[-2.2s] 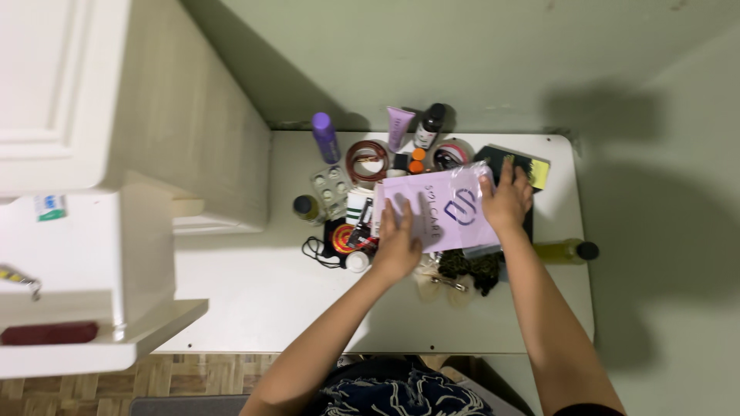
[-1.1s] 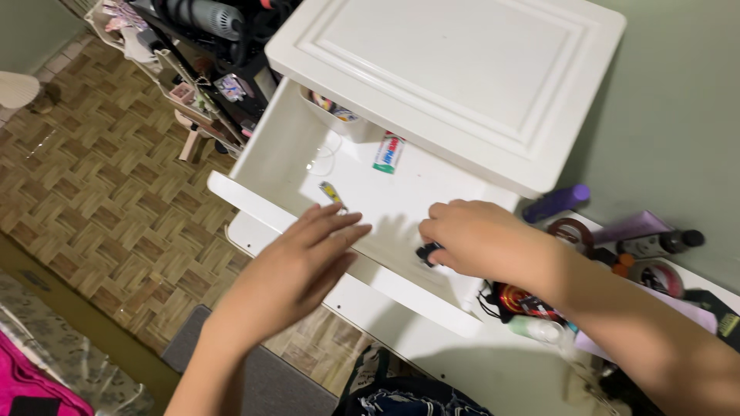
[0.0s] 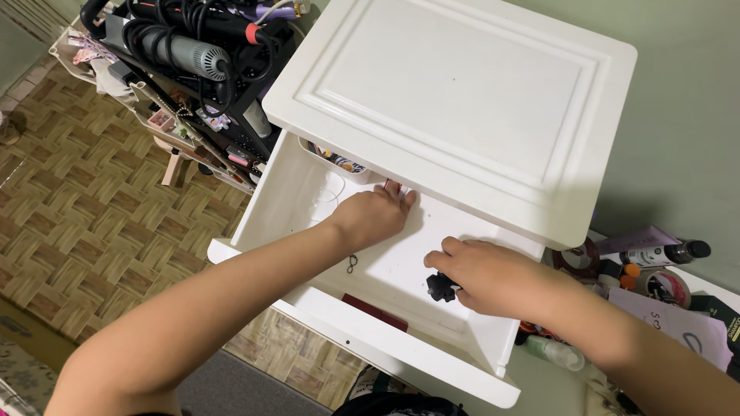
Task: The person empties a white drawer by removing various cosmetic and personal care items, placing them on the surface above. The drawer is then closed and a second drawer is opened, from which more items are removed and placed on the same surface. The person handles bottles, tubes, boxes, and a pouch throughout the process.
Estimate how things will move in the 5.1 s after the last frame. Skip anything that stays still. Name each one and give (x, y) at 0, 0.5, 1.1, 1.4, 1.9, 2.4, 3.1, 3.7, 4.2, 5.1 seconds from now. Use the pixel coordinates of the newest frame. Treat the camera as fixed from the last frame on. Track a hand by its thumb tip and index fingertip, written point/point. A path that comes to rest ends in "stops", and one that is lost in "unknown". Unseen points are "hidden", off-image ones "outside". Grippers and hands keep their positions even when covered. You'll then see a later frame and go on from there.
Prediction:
small black plastic clip: (442, 285) (434, 275) (394, 249) (337, 242) (343, 255) (394, 225) outside (582, 287) (525, 277) hidden
red, white and green bandage packet: (395, 188) (384, 206) (312, 248) (300, 276) (299, 256) (300, 244) outside (574, 301) (528, 271) (529, 257)
yellow nail clipper keychain: (351, 261) (351, 261) (351, 261) (351, 261) (362, 255) (375, 247) outside hidden hidden hidden
left hand: (386, 208)/(404, 190) (380, 220)/(392, 220) (304, 245)/(310, 228) (290, 275)/(295, 260) (292, 256)/(292, 242) (291, 226)/(288, 229) outside (547, 305)/(540, 292) (520, 302)/(511, 286) (508, 309)/(510, 299)
right hand: (463, 294)/(432, 267) (453, 286)/(440, 266) (389, 272)/(398, 245) (356, 255)/(349, 235) (358, 260)/(352, 248) (381, 254)/(363, 235) outside (563, 292)/(570, 286) (527, 292)/(533, 276) (522, 292)/(520, 280)

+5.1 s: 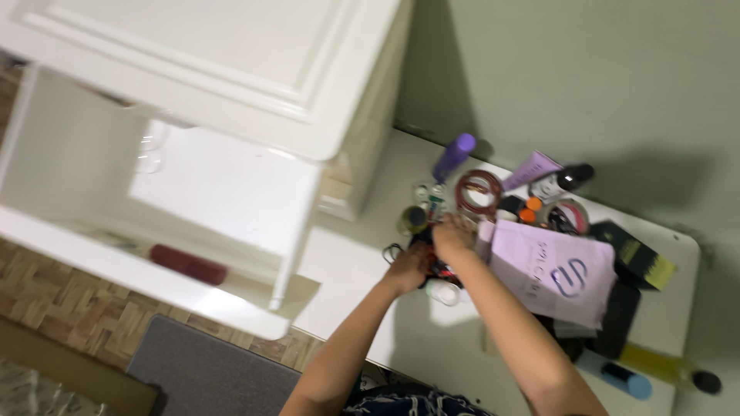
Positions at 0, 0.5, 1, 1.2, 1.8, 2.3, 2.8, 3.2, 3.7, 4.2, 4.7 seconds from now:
thin silver hoops: (150, 148) (150, 148) (150, 148) (150, 148) (169, 202) (161, 224) (182, 230) (192, 243) (454, 301) (533, 267) (513, 242)
small white cosmetics bin: (147, 117) (147, 117) (147, 117) (147, 117) (147, 117) (156, 127) (152, 148) (108, 159) (251, 209) (466, 252) (453, 243)
left hand: (425, 260)/(429, 251) (359, 402)/(387, 374) (100, 270)/(80, 214) (108, 265)/(91, 214) (108, 239)/(106, 192) (113, 159)/(134, 112) (120, 177)/(146, 163) (65, 199)/(88, 178) (188, 272)/(219, 246) (432, 271)/(463, 252) (444, 227)/(457, 217)
right hand: (443, 244)/(442, 233) (422, 213)/(430, 207) (194, 211)/(170, 156) (189, 204)/(177, 152) (225, 231)/(211, 189) (220, 237)/(230, 222) (234, 214)/(228, 214) (228, 217)/(248, 228) (410, 274)/(423, 242) (511, 250)/(510, 244) (487, 243)/(501, 236)

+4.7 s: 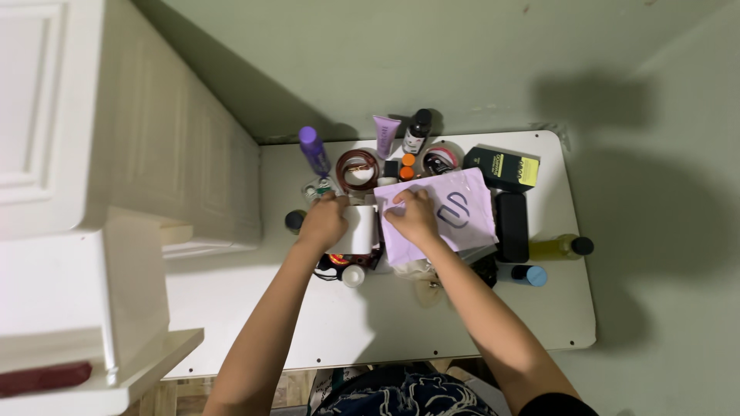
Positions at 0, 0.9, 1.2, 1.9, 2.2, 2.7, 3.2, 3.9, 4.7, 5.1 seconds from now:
small white cosmetics bin: (353, 229) (350, 210) (351, 201) (338, 204) (326, 211) (313, 225) stops
left hand: (337, 219)/(348, 204) (350, 186)/(334, 173) (366, 201)/(345, 177) (374, 219)/(360, 189) (368, 257)/(356, 218) outside/(153, 378) outside/(14, 403) outside/(68, 408) outside/(135, 398) outside
right hand: (387, 214)/(397, 203) (373, 218)/(375, 193) (381, 215)/(376, 190) (387, 204)/(379, 187) (389, 199)/(378, 181) (231, 227)/(219, 203) (171, 357)/(150, 351) (207, 364)/(167, 384) (136, 383)/(121, 389) (135, 388)/(109, 393)

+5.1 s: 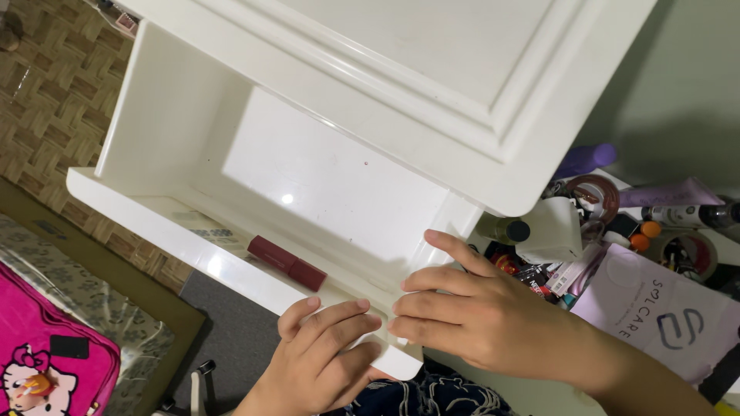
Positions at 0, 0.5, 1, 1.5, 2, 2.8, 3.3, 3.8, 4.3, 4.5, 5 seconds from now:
dark red lipstick tube: (287, 263) (287, 263) (287, 263) (287, 263) (272, 302) (578, 309) (526, 263) (492, 244) (491, 246) (494, 247) hidden
left hand: (386, 368)/(373, 347) (334, 336)/(329, 312) (216, 297)/(217, 250) (243, 308)/(247, 263) (253, 326)/(257, 278) (381, 409)/(387, 366) (495, 330)/(500, 293) (489, 261)/(491, 228) (478, 263)/(488, 228) (471, 266)/(477, 232) (291, 297)/(252, 272)
right hand: (421, 336)/(397, 326) (426, 317)/(407, 302) (304, 275)/(281, 241) (336, 302)/(294, 269) (327, 330)/(321, 327) (595, 331)/(560, 266) (519, 265)/(520, 248) (491, 240)/(491, 232) (494, 245)/(490, 235) (504, 248)/(494, 236) (517, 288)/(530, 282)

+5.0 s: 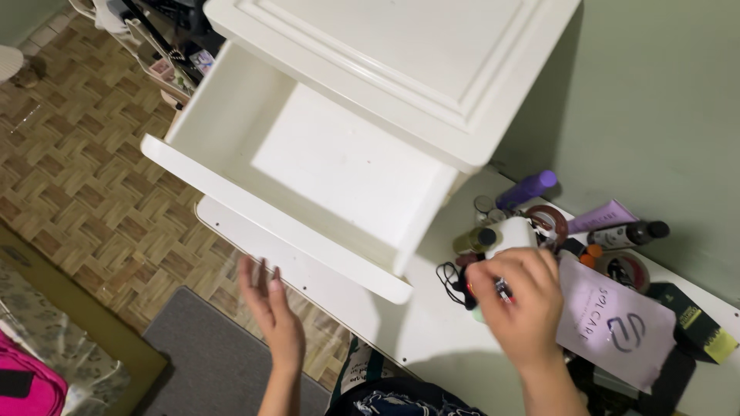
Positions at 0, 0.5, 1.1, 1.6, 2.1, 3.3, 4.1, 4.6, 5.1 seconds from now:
large white plastic drawer: (298, 179) (313, 174) (339, 134) (340, 130) (345, 124) stops
shallow white plastic drawer: hidden hidden (328, 150) (328, 150) (328, 150) (342, 193) (331, 225) (330, 217) (330, 217)
pink holographic sachet: hidden hidden hidden hidden hidden hidden (373, 246) (386, 236) (393, 225)
left hand: (284, 278)/(252, 256) (329, 259)/(253, 201) (373, 176)/(323, 119) (375, 167)/(328, 118) (353, 230)/(361, 202) (356, 234)/(358, 207) (319, 278)/(329, 256) (343, 246)/(339, 233) (349, 236)/(345, 236)
right hand: (470, 271)/(481, 269) (386, 305)/(399, 267) (438, 200)/(463, 160) (453, 190)/(472, 169) (371, 246)/(365, 222) (373, 227)/(370, 211) (378, 213)/(371, 198) (355, 263)/(360, 214) (359, 263)/(361, 238)

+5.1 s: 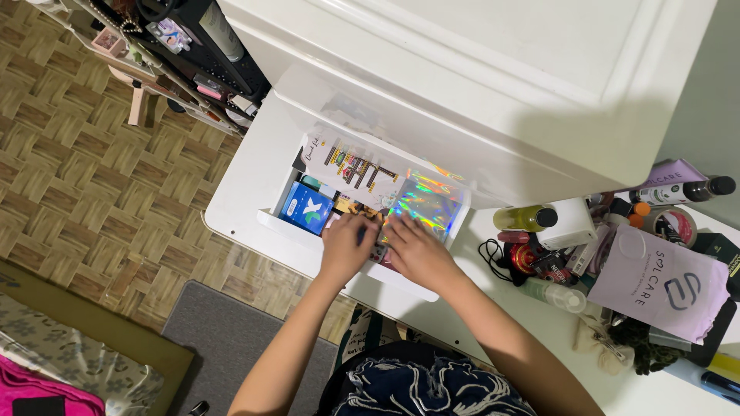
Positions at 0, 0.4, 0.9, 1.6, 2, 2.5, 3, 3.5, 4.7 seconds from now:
pink holographic sachet: (424, 209) (411, 224) (434, 220) (328, 240) (299, 248) (291, 257) (328, 273) (405, 287) (647, 380)
white illustrated card packet: (353, 170) (352, 168) (339, 178) (349, 216) (331, 227) (332, 247) (343, 297) (416, 330) (633, 389)
yellow sheet in clear sleeve: hidden (436, 199) (436, 199) (436, 199) (411, 234) (416, 247) (379, 250) (466, 297) outside
left hand: (374, 226)/(369, 226) (330, 175)/(301, 169) (314, 195)/(310, 197) (308, 249)/(305, 235) (278, 251)/(277, 241) (269, 255)/(274, 246) (304, 257)/(312, 242) (404, 278)/(400, 256) (648, 385)/(658, 357)
right hand: (390, 255)/(387, 227) (388, 261)/(384, 250) (478, 216)/(475, 203) (383, 243)/(386, 232) (407, 256)/(385, 209) (413, 237)/(401, 228) (398, 228)/(390, 218) (456, 275)/(468, 239) outside

